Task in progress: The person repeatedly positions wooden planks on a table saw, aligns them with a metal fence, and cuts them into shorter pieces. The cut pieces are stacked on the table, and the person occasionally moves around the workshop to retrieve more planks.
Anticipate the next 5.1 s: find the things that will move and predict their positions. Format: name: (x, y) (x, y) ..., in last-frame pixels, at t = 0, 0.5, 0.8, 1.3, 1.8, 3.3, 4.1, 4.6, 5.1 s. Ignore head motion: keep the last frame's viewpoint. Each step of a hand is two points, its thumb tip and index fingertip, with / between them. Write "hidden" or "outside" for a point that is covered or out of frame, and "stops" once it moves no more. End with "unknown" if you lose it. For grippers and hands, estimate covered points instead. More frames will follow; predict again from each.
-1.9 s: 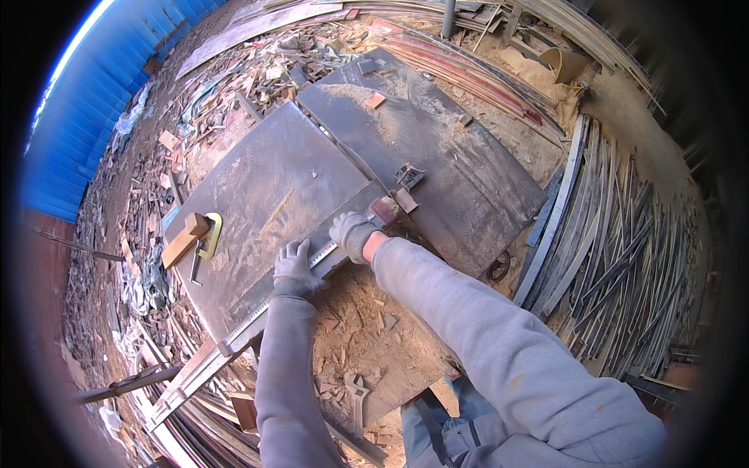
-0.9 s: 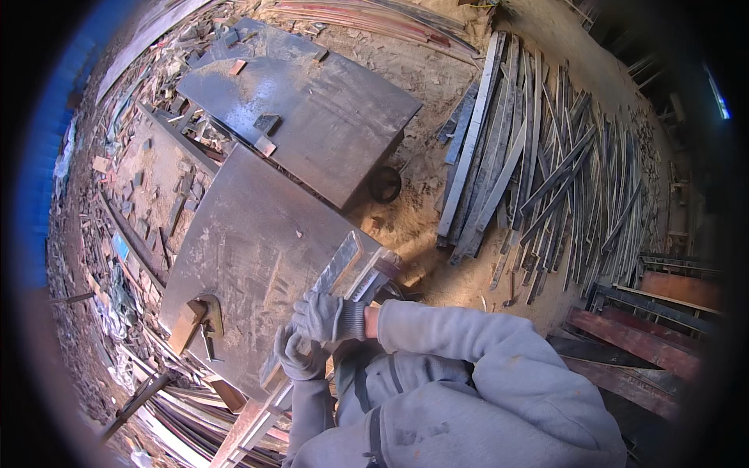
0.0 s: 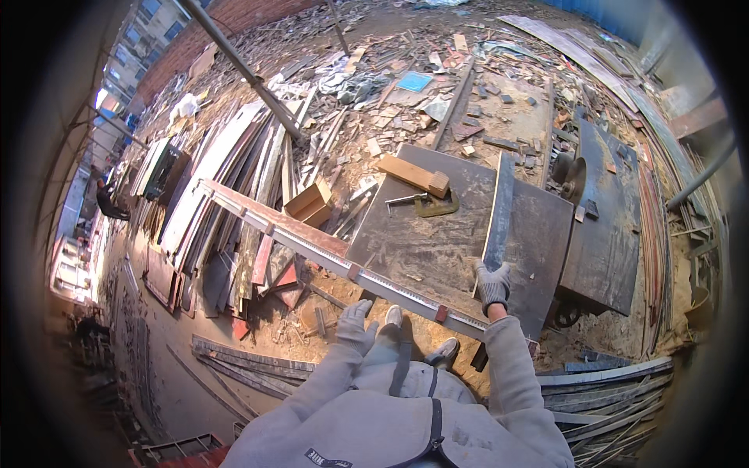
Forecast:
yellow metal C-clamp: (433, 207) (463, 208) (482, 232) (423, 287) (430, 350) (419, 286) (414, 318) (384, 265) (378, 260)
wooden stop block: (413, 175) (413, 175) (413, 175) (450, 184) (442, 219) (405, 243) (396, 252) stops
left hand: (374, 327)/(367, 306) (371, 320)/(359, 305) (370, 292)/(364, 278) (432, 209)/(443, 175) (425, 220)/(434, 207) (386, 248)/(400, 236) (376, 252)/(388, 240) stops
right hand: (480, 267)/(504, 268) (468, 200)/(474, 217) (480, 224)/(483, 232) (416, 304)/(427, 305) (416, 373)/(420, 371) (409, 312)/(409, 307) (397, 336)/(400, 337) (368, 287)/(371, 287) (364, 279)/(363, 279)

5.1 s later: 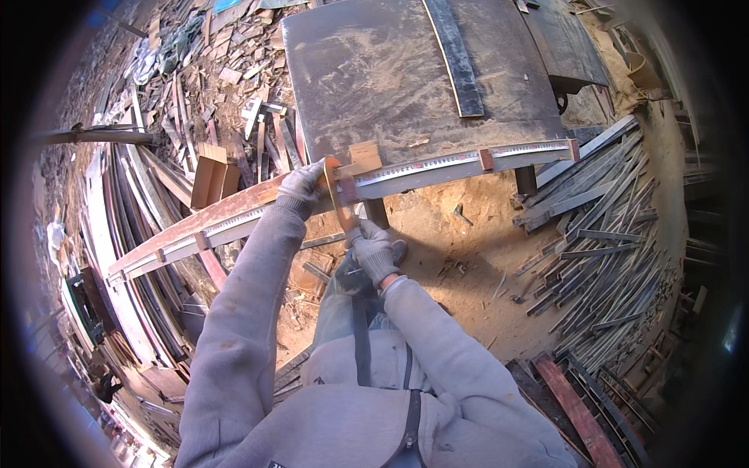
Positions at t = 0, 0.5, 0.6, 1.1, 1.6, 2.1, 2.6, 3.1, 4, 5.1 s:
short dark plank: (454, 49) (454, 49) (454, 49) (454, 49) (454, 49) (454, 49) (454, 49) (454, 49) (454, 49) (501, 60)
yellow metal C-clamp: (336, 194) (337, 196) (335, 193) (353, 193) (341, 196) (341, 194) (336, 201) (339, 197) (352, 209) (359, 177)
left hand: (327, 180)/(330, 166) (322, 185)/(326, 169) (324, 183)/(324, 166) (336, 188)/(337, 167) (331, 189)/(330, 167) (331, 181)/(328, 157) (326, 184)/(324, 164) (334, 177)/(331, 158) (341, 194)/(338, 170) (466, 128)/(460, 107)
right hand: (347, 227)/(345, 227) (350, 252)/(355, 249) (357, 256)/(350, 257) (363, 259)/(362, 260) (356, 263)/(357, 258) (336, 266)/(368, 244) (350, 239)/(343, 253) (369, 235)/(353, 238) (368, 248)/(361, 251) (579, 123)/(567, 110)

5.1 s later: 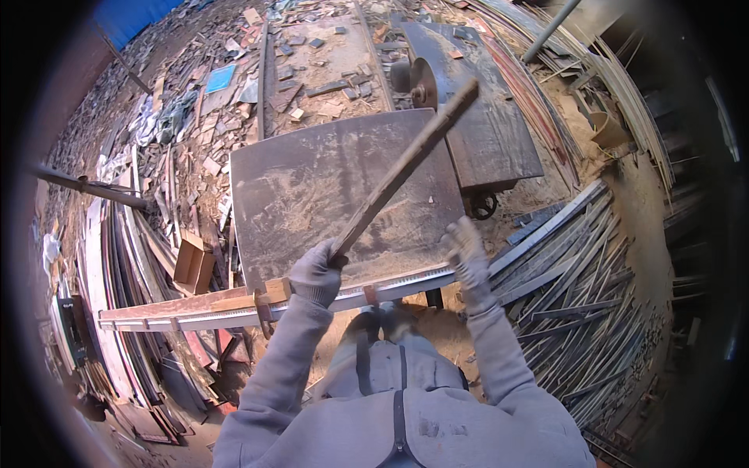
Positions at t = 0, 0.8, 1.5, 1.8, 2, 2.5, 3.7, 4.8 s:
short dark plank: (398, 175) (412, 289) (471, 235) (474, 236) (469, 213) (428, 148) (416, 157) (401, 167)
sliding saw table with metal fence: (345, 199) (345, 199) (345, 199) (342, 184) (339, 158) (323, 97) (339, 91) (347, 93)
left hand: (346, 258)/(340, 240) (373, 276)/(380, 249) (426, 293)/(406, 241) (430, 274)/(416, 230) (421, 244)/(410, 202) (390, 155)/(385, 124) (403, 168)/(396, 124) (422, 179)/(397, 126)
right hand: (449, 245)/(463, 218) (496, 319)/(498, 286) (531, 229)/(520, 208) (527, 230)/(517, 205) (522, 209)/(513, 183) (498, 140)/(488, 116) (469, 145)/(461, 121) (468, 143)/(464, 117)

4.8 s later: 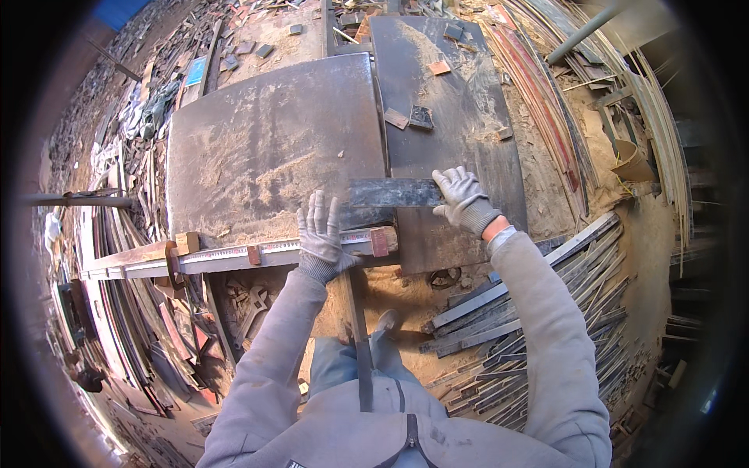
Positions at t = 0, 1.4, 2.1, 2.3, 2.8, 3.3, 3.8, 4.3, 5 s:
short dark plank: (360, 218) (355, 140) (347, 195) (435, 271) hidden hidden hidden hidden hidden
sliding saw table with metal fence: (276, 152) (277, 89) (326, 182) (326, 182) (326, 182) (326, 182) (326, 182) (326, 182) hidden
small dark plank piece: (404, 192) (414, 133) (478, 241) (451, 279) hidden hidden hidden hidden hidden
long dark gray plank: hidden hidden hidden hidden hidden outside outside outside (308, 430)
left hand: (366, 257)/(335, 198) (346, 179)/(346, 124) (344, 193)/(336, 199) (412, 270)/(417, 269) (409, 330)/(410, 327) (342, 425)/(347, 423) outside/(425, 467) (413, 464)/(414, 461) (356, 438)/(353, 435)
right hand: (436, 209)/(437, 172) (430, 152)/(431, 122) (471, 270)/(472, 254) (449, 311)/(462, 290) (537, 374)/(533, 363) (556, 376)/(548, 371) (394, 400)/(391, 393) (398, 423)/(400, 417) (370, 403)/(352, 390)

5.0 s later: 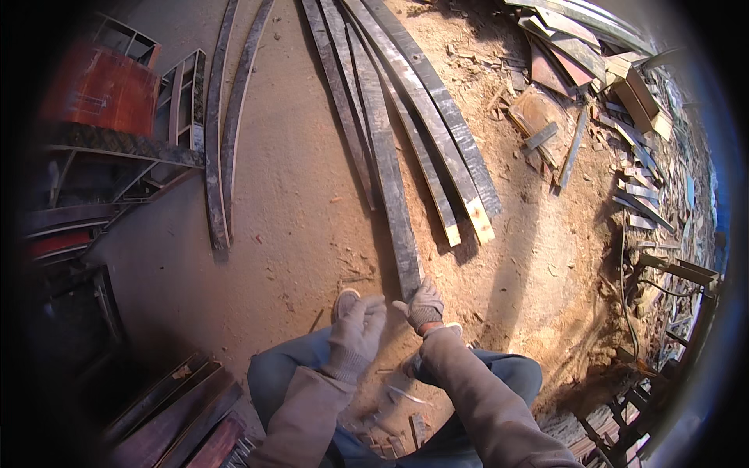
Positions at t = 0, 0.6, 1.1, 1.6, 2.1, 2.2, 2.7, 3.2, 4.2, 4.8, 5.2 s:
long dark gray plank: (385, 158) (395, 196) (395, 225) (364, 174) (489, 191) (472, 223) (315, 148) (349, 218) (342, 185) (352, 173) (384, 143)
long dark plank with bare wood tip: (427, 105) (427, 105) (427, 105) (427, 105) (427, 105) (427, 105) (427, 105) (419, 119) (408, 156) (456, 172) (586, 218)
left hand: (379, 317)/(378, 302) (419, 284)/(393, 266) (401, 238)/(408, 235) (375, 198)/(369, 215) (389, 231)/(362, 225) (372, 227)/(347, 220) (402, 281)/(396, 265) (363, 280)/(385, 266) (368, 257)/(384, 258) (382, 225)/(366, 221) (444, 138)/(464, 150)
right hand: (398, 308)/(433, 278) (403, 350)/(402, 327) (437, 331)/(420, 308) (423, 329)/(425, 305) (591, 196)/(619, 166) (581, 215)/(600, 193) (374, 233)/(372, 217) (458, 231)/(474, 222) (430, 303)/(435, 273) (458, 291)/(457, 288) (521, 430)/(531, 417)

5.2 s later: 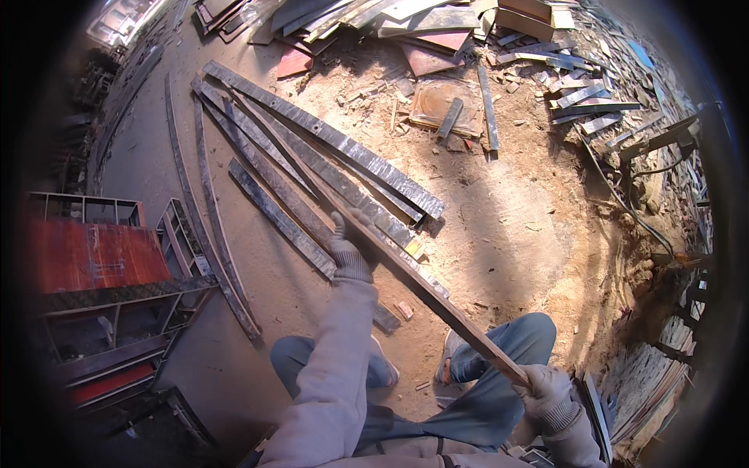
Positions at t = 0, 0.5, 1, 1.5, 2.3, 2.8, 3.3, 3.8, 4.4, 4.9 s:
sliding saw table with metal fence: hidden (724, 193) (724, 193) (724, 193) (694, 187) (689, 186) (716, 189) stops
long dark plank with bare wood tip: (374, 240) hidden hidden (721, 158) (709, 159) (711, 156) hidden hidden hidden hidden
left hand: (332, 210)/(352, 207) (705, 286)/(697, 264) unknown
right hand: (511, 389)/(517, 375) (635, 434)/(700, 378) unknown

